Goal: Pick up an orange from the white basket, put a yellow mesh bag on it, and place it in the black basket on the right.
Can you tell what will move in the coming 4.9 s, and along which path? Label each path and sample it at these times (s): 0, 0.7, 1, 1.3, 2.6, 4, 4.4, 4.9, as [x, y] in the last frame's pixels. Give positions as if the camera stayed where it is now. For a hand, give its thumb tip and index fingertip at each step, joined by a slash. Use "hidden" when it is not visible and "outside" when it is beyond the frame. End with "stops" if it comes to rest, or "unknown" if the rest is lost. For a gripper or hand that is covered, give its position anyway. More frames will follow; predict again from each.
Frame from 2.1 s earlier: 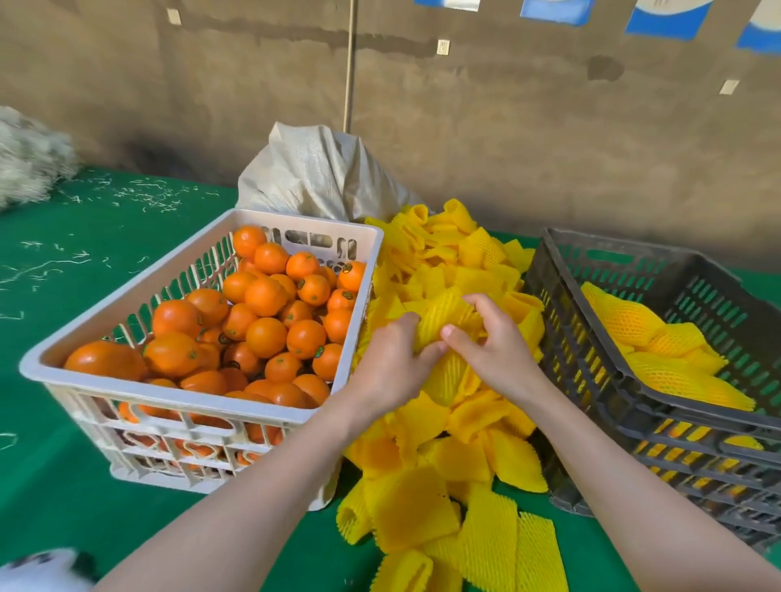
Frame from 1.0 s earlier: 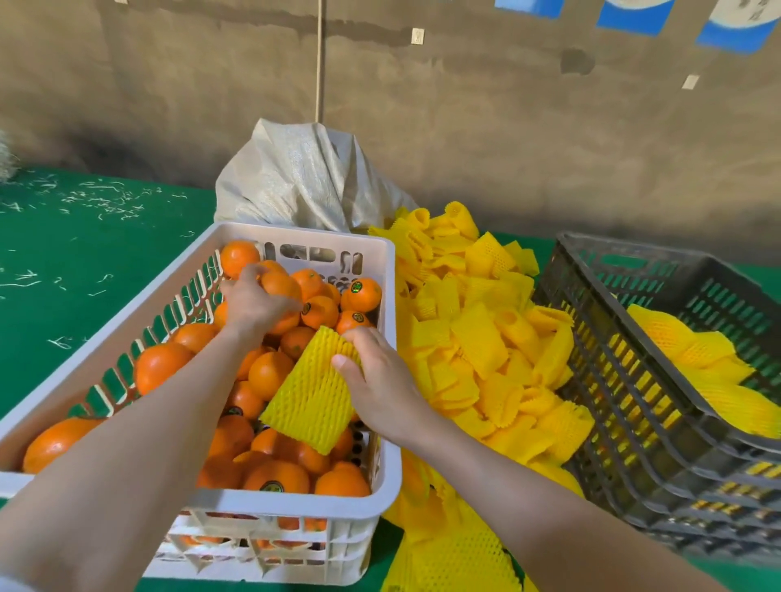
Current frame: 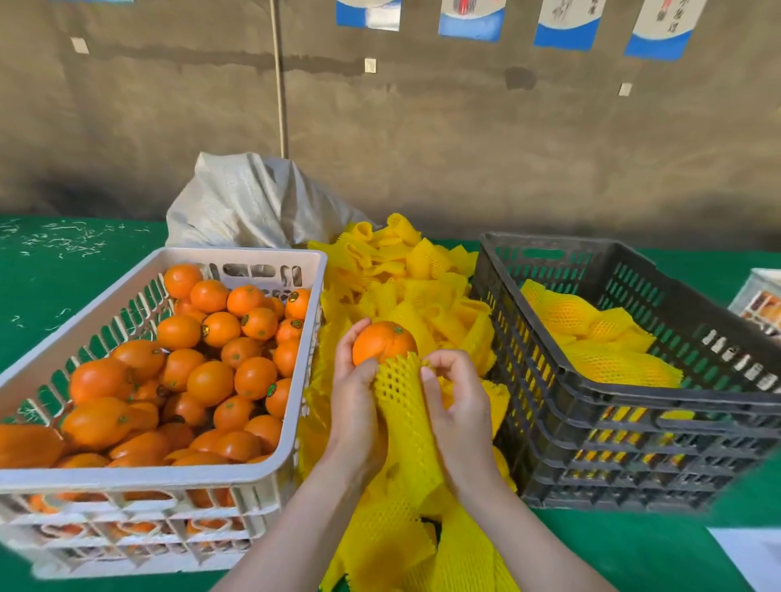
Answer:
orange: [383, 349] [421, 373] [427, 374] [442, 380] [440, 384] [460, 394] [449, 384] [520, 342]
yellow foam mesh sleeve: [410, 427] [423, 400] [420, 403] [429, 387] [429, 382] [447, 398] [435, 377] [486, 343]
left hand: [383, 366]/[376, 318] [410, 362]/[414, 344] [409, 359]/[426, 350] [426, 347]/[442, 350] [385, 323]/[410, 353] [471, 393]/[457, 356] [456, 352]/[441, 328] [449, 282]/[486, 300]
right hand: [418, 364]/[418, 364] [478, 342]/[453, 350] [441, 334]/[452, 371] [462, 307]/[474, 349] [442, 333]/[407, 345] [474, 327]/[484, 372] [461, 356]/[447, 332] [479, 356]/[509, 304]

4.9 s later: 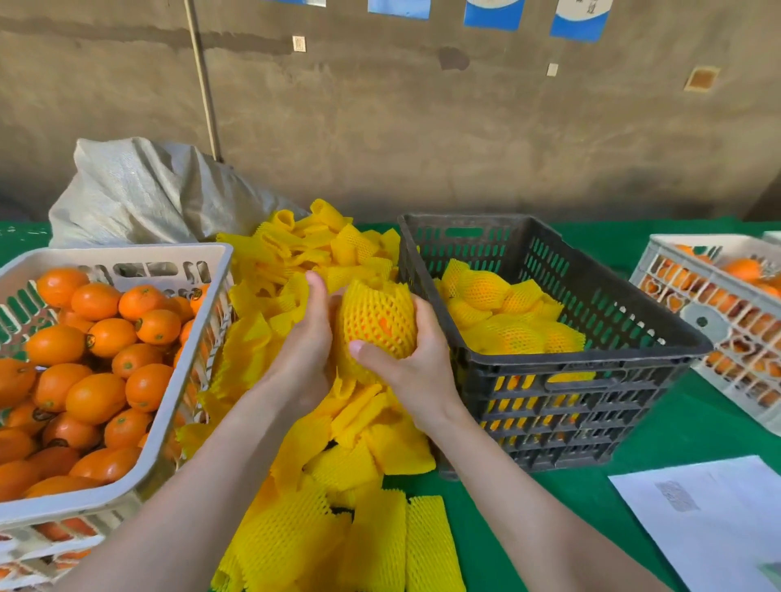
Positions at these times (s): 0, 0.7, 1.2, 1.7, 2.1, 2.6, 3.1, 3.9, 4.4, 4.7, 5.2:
orange: [377, 325] [506, 248] hidden hidden hidden hidden hidden hidden hidden hidden hidden
yellow foam mesh sleeve: [377, 327] [497, 247] [486, 271] stops
orange: hidden hidden hidden hidden hidden hidden hidden hidden [82, 424] [147, 322] [230, 322]
yellow foam mesh sleeve: hidden hidden hidden hidden hidden hidden [257, 330] [104, 395] [155, 389] [191, 398] [251, 415]
left hand: [319, 267]/[367, 283] [492, 301]/[486, 302] [497, 297]/[480, 296] [426, 285]/[424, 277] [274, 323]/[279, 311] [198, 358]/[210, 334] [231, 325]/[241, 318] [115, 476]/[77, 465] [89, 431]/[109, 399] [123, 315]/[169, 314] [233, 307]/[247, 284]
right hand: [349, 342]/[388, 286] [488, 260]/[512, 230] [492, 266]/[496, 246] [409, 234]/[407, 209] [297, 391]/[295, 347] [273, 402]/[275, 399] [292, 298]/[258, 306] [106, 352]/[84, 334] [133, 354]/[136, 331] [173, 355]/[164, 341] [247, 355]/[243, 349]

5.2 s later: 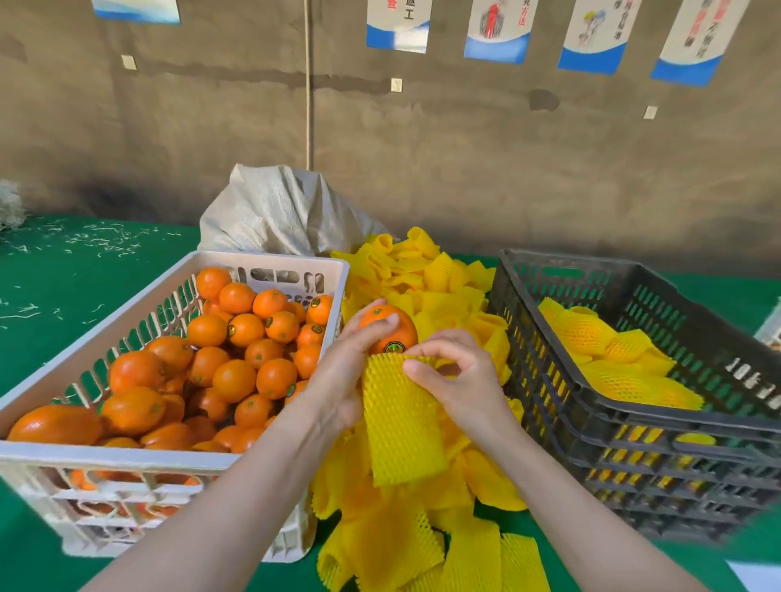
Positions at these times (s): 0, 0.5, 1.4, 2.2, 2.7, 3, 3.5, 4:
orange: [388, 332] [431, 367] [424, 353] [436, 356] [444, 366] [439, 369] [454, 374] [456, 382]
yellow foam mesh sleeve: [402, 417] [444, 399] [454, 381] [445, 363] [457, 375] [445, 380] [466, 384] [469, 389]
left hand: [400, 320]/[399, 301] [434, 344]/[437, 330] [446, 344]/[418, 323] [409, 326]/[429, 329] [424, 326]/[438, 335] [417, 335]/[432, 342] [437, 335]/[425, 362] [447, 327]/[425, 359]
right hand: [401, 363]/[403, 358] [454, 343]/[458, 355] [445, 367]/[427, 364] [468, 307]/[457, 334] [466, 342]/[448, 344] [453, 323]/[427, 343] [452, 335]/[447, 345] [457, 342]/[461, 361]

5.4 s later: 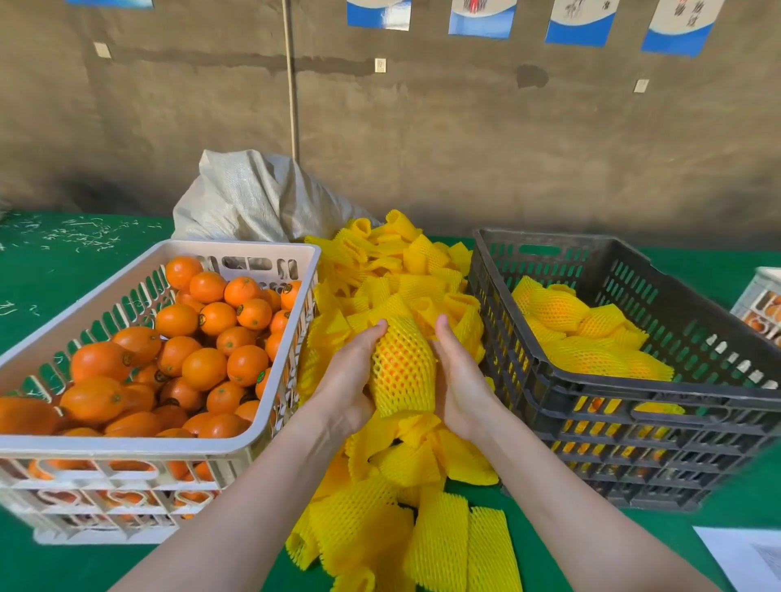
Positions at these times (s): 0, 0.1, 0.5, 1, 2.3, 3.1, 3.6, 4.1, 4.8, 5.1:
orange: [402, 365] [404, 371] [427, 364] [505, 333] hidden hidden hidden hidden hidden hidden
yellow foam mesh sleeve: [402, 366] [404, 373] [426, 370] [505, 332] hidden hidden hidden hidden hidden hidden
torn yellow foam mesh sleeve with sticker: hidden hidden hidden hidden hidden [369, 449] [362, 387] [334, 352] [380, 390] [384, 437]
left hand: [393, 319]/[401, 331] [395, 324]/[402, 330] [421, 322]/[426, 307] [455, 256]/[468, 262] [548, 322]/[551, 317] [352, 330]/[362, 322] [383, 371]/[370, 354] [372, 347]/[368, 334] [377, 356]/[366, 401] [375, 427]/[387, 438]
right hand: [428, 316]/[395, 330] [410, 335]/[388, 333] [402, 369]/[416, 333] [490, 320]/[494, 288] [511, 306]/[520, 290] [368, 450]/[357, 415] [386, 365]/[374, 361] [381, 345]/[387, 328] [419, 370]/[405, 387] [419, 404]/[412, 420]

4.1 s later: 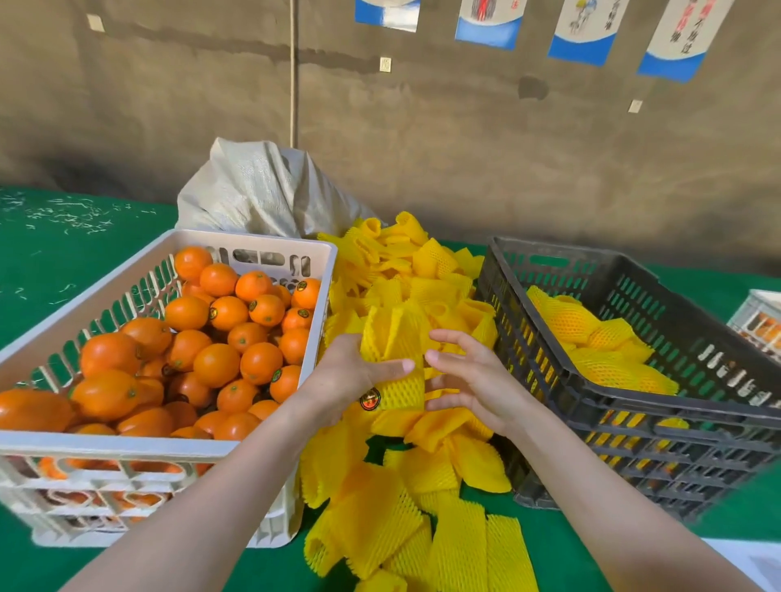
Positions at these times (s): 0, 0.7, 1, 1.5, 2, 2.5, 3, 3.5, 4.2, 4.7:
torn yellow foam mesh sleeve with sticker: [393, 359] [429, 397] [423, 444] [412, 465] [442, 477] [380, 524] [78, 585] outside stops
yellow foam mesh sleeve: [381, 582] [381, 582] [381, 582] [381, 582] [381, 582] [381, 582] [381, 582] outside [451, 446] [352, 333]
left hand: [414, 353]/[406, 339] [414, 362]/[407, 408] [404, 433]/[417, 445] [380, 442]/[407, 463] [401, 467]/[403, 461] [369, 514]/[376, 494] outside/[135, 532] outside/[308, 590] [426, 384]/[415, 393] [350, 250]/[355, 261]
right hand: [422, 352]/[421, 333] [449, 377]/[432, 393] [446, 411]/[436, 427] [396, 460]/[408, 450] [461, 426]/[474, 421] [372, 548]/[365, 543] [349, 560]/[338, 553] [363, 554]/[353, 546] [447, 416]/[420, 387] [365, 286]/[354, 293]

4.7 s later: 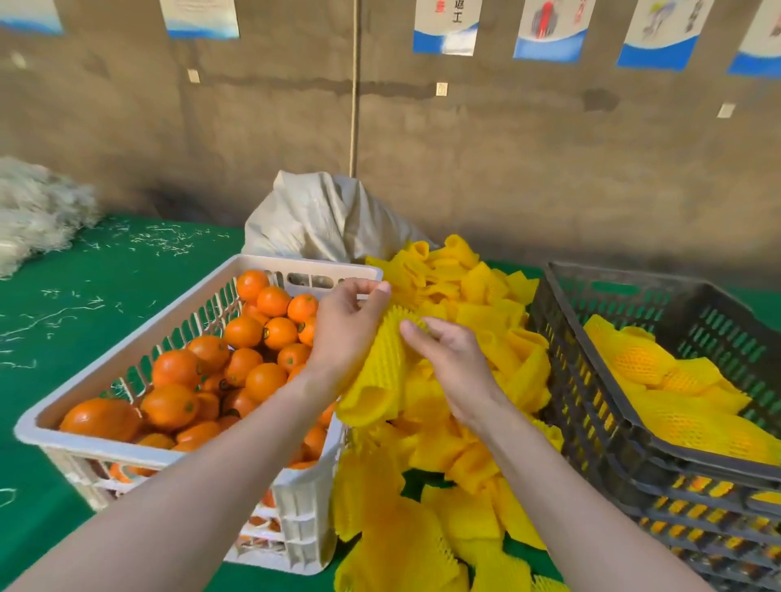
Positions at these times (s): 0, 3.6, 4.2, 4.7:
yellow foam mesh sleeve: [381, 369] [510, 447] [510, 455] [499, 441]
left hand: [386, 281]/[390, 293] [447, 368]/[464, 406] [450, 386]/[457, 416] [447, 381]/[465, 395]
right hand: [398, 319]/[387, 326] [500, 385]/[461, 396] [493, 400]/[484, 418] [500, 387]/[484, 397]

